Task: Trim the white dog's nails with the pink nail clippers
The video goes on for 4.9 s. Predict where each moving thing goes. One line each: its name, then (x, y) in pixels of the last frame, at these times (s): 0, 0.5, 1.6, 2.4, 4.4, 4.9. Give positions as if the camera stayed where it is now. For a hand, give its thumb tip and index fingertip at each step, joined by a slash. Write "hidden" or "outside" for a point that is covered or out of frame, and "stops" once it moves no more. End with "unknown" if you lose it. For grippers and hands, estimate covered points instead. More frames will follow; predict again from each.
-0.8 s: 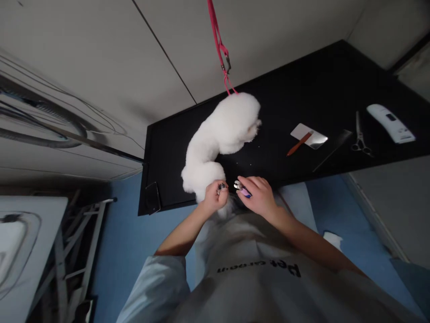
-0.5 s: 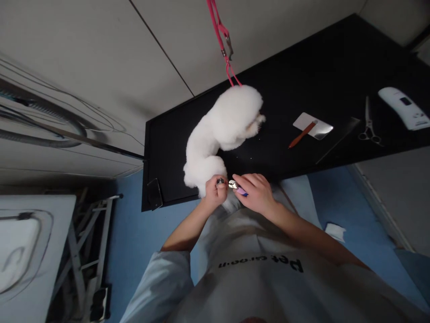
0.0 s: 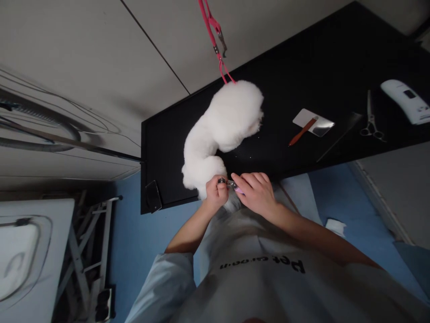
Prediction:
pink nail clippers: (236, 188) (239, 183) (249, 186) (249, 186) (239, 133) (206, 174)
fluffy white dog: (216, 131) (214, 129) (212, 137) (213, 136) (211, 144) (200, 148)
left hand: (222, 184)/(227, 184) (223, 179)/(227, 181) (244, 186)/(244, 179) (242, 186)/(244, 189) (192, 135)/(199, 130) unknown
right hand: (237, 187)/(231, 175) (242, 183)/(235, 172) (248, 185)/(243, 175) (251, 186)/(244, 175) (237, 142)/(234, 136) (206, 184)/(206, 175)

